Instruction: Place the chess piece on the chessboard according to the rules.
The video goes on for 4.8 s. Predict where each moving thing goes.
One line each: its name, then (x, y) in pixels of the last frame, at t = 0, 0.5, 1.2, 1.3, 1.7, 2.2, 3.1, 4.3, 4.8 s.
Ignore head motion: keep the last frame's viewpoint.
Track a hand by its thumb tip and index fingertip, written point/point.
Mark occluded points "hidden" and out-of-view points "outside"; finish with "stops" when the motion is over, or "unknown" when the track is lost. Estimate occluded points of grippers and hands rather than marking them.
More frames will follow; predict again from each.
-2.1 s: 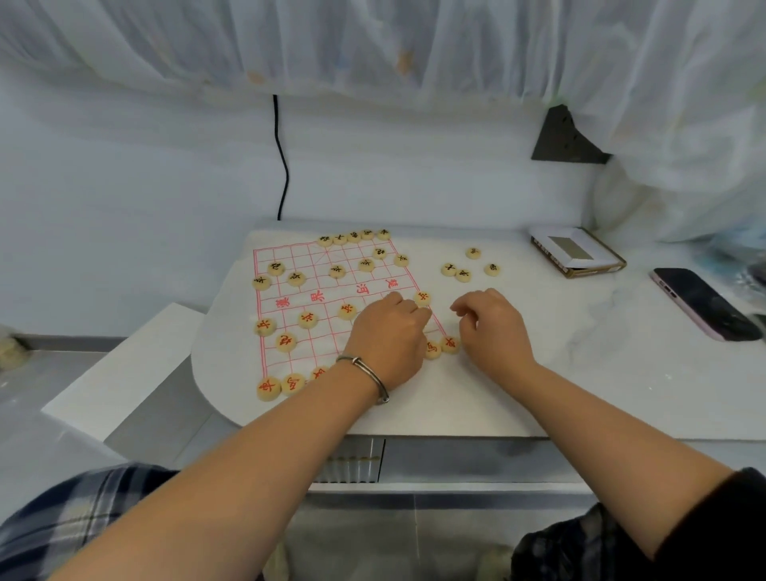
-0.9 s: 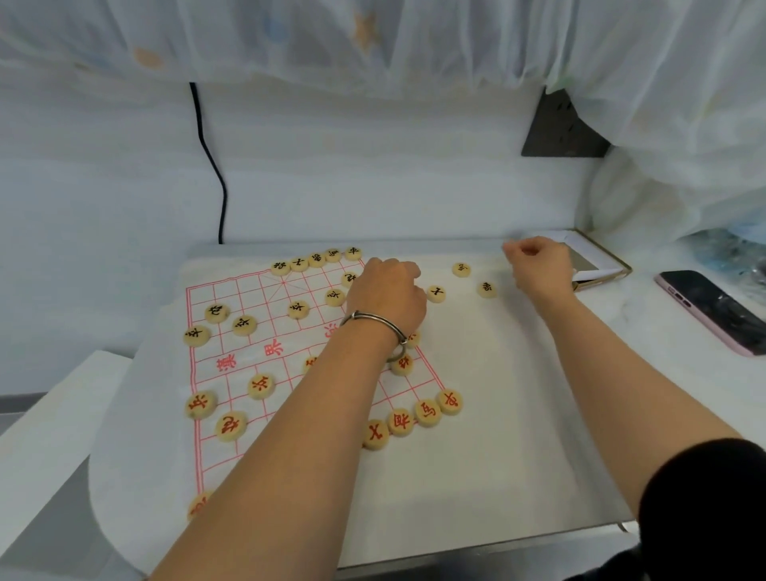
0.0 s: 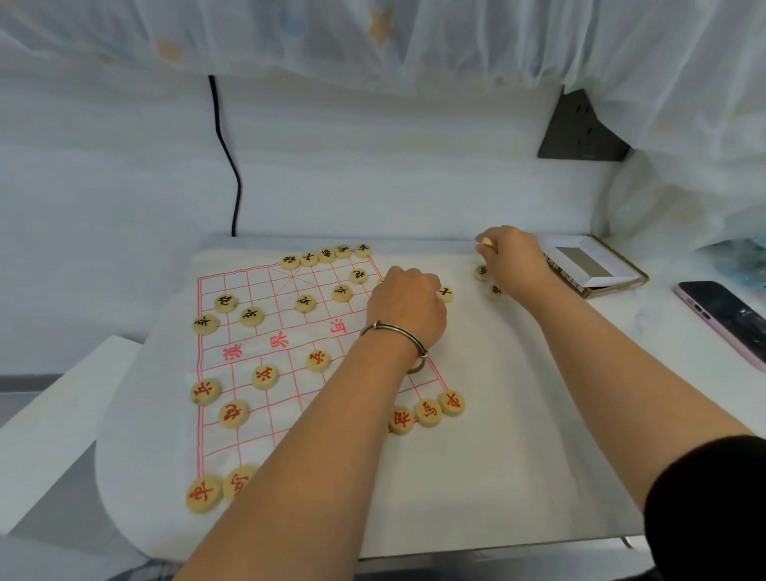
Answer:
wooden chess piece, black advisor: (445, 294) (445, 294) (445, 294) (445, 294) (445, 294) (445, 294) (438, 283) (370, 220) (362, 225)
wooden chess piece, black elephant: (496, 291) (496, 291) (496, 291) (496, 291) (496, 291) (480, 285) hidden hidden hidden
wooden chess piece, black chariot: (487, 242) (488, 250) (488, 260) (483, 255) (501, 257) hidden hidden hidden hidden
left hand: (429, 288)/(431, 281) (426, 285)/(427, 281) (422, 288)/(425, 280) (421, 286)/(425, 279) (424, 281)/(429, 270) (410, 278)/(416, 264) (321, 270)/(332, 257) (252, 251)/(263, 239) (245, 264)/(259, 269)
right hand: (484, 242)/(482, 243) (481, 262)/(483, 273) (487, 266)/(475, 260) (473, 261)/(466, 254) (489, 271)/(491, 266) (479, 288)/(485, 284) (430, 286)/(443, 288) (365, 220)/(359, 218) (356, 225)/(353, 224)

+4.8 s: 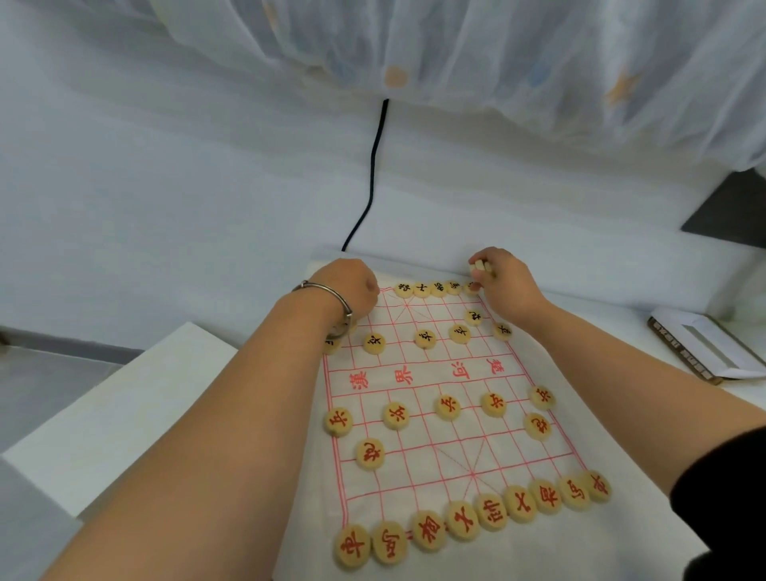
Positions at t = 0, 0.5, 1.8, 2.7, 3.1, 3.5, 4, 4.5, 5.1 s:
wooden chess piece, black advisor: (482, 266) (391, 272) hidden (381, 289) stops
wooden chess piece, black horse: hidden hidden hidden (359, 273) (362, 254) (386, 263) (414, 275) (411, 276) (339, 283)
wooden chess piece, black chariot: hidden hidden hidden (413, 256) (390, 244) hidden hidden hidden hidden
left hand: (369, 286)/(375, 292) (330, 278)/(332, 291) (315, 299)/(302, 271) (313, 299)/(307, 267) (313, 297)/(316, 269) (317, 297)/(319, 270) (334, 286)/(356, 280) (336, 291)/(358, 279) (321, 303)/(305, 280)
right hand: (478, 264)/(472, 262) (391, 274)/(382, 264) (351, 292)/(358, 288) (398, 259)/(384, 262) (385, 241)/(377, 252) (388, 259)/(376, 253) (405, 249)/(424, 261) (399, 269)/(424, 267) (331, 285)/(333, 272)

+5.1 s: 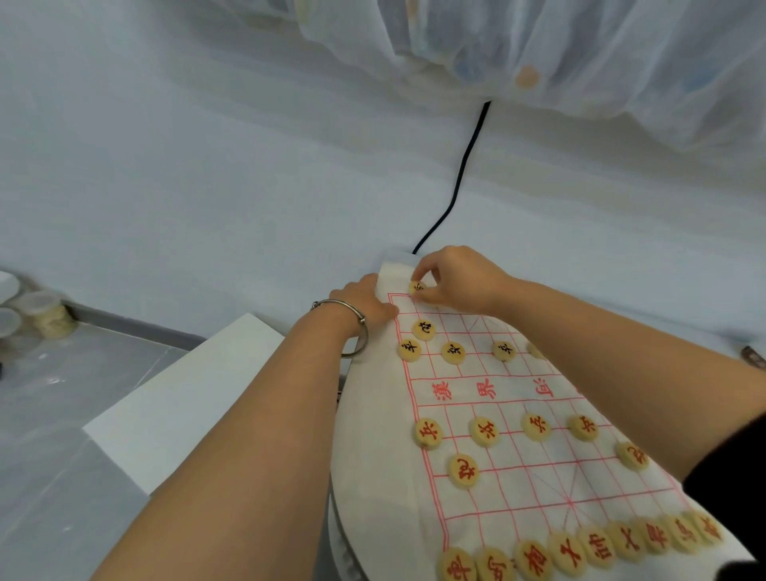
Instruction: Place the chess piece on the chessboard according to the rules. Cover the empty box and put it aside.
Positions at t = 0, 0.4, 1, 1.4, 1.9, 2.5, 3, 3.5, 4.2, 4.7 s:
wooden chess piece, black chariot: hidden (480, 264) (460, 272) (410, 279) (393, 290) stops
white cardboard box tray: hidden hidden hidden hidden hidden hidden outside outside outside (695, 352)
brown printed box lid: (765, 372) (765, 372) (765, 372) (765, 372) (765, 372) (765, 372) (765, 372) (765, 372) (765, 372) (697, 358)
left hand: (397, 306)/(377, 281) (390, 304)/(376, 284) (387, 302)/(370, 320) (386, 303)/(372, 322) (383, 303)/(368, 319) (383, 302)/(369, 324) (376, 276)/(368, 255) (492, 334)/(482, 295) (699, 388)/(674, 344) (696, 398)/(678, 354)
right hand: (410, 288)/(410, 275) (474, 255)/(458, 254) (457, 269)/(432, 269) (408, 276)/(407, 272) (390, 282)/(390, 283) (386, 294)/(388, 284) (444, 282)/(432, 279) (560, 339)/(535, 327) outside outside

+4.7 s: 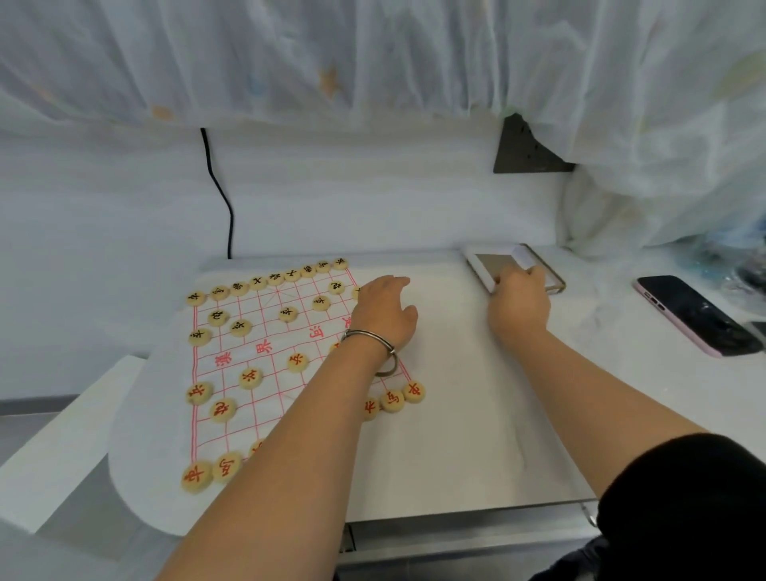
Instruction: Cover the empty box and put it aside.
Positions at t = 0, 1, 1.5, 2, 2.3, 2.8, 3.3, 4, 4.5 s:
white cardboard box tray: (505, 266) (463, 280) (458, 287) (444, 290) (449, 281) (443, 285) (437, 291) (460, 229) hidden
brown printed box lid: (524, 271) (456, 304) (458, 299) (437, 291) (445, 278) (443, 282) (441, 291) (465, 230) (430, 286)
left hand: (410, 302)/(405, 274) (424, 301)/(431, 288) (431, 298)/(429, 296) (427, 284)/(418, 280) (420, 282)/(419, 262) (415, 287)/(421, 266) (412, 293)/(428, 281) (392, 269)/(376, 247) (374, 274)/(361, 237)
right hand: (511, 294)/(508, 283) (497, 266)/(496, 255) (487, 290)/(506, 302) (473, 302)/(470, 292) (484, 236)/(464, 251) (488, 251)/(473, 258) (475, 245)/(458, 229) (479, 237)/(479, 229) (432, 302)/(432, 270)

